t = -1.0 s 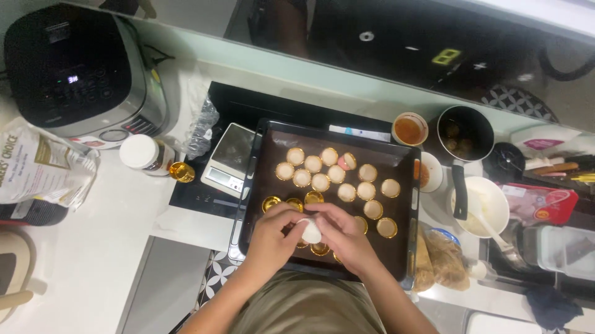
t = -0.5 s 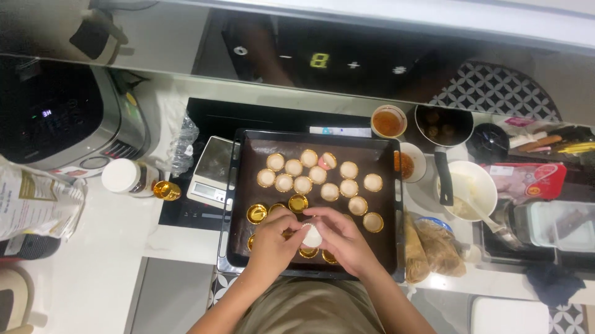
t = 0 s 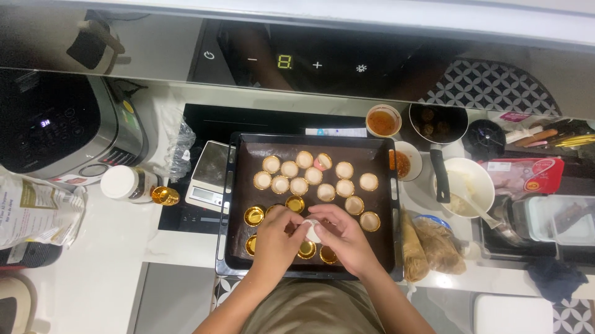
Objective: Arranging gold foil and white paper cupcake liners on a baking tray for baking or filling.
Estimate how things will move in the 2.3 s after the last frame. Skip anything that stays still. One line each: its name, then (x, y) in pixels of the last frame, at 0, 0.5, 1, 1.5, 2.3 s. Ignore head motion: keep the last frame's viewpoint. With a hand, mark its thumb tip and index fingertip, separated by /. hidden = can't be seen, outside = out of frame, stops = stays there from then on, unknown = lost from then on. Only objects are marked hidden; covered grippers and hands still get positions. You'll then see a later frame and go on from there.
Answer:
stack of white paper liners: (312, 231) (312, 230) (324, 216) (313, 224) (308, 230)
left hand: (307, 224)/(300, 222) (304, 224)/(308, 218) (288, 197)/(279, 193) (310, 221)/(300, 220) (306, 225)/(299, 218)
right hand: (317, 227)/(311, 211) (319, 225)/(311, 212) (334, 211)/(326, 204) (323, 218)/(314, 211) (320, 222)/(310, 217)

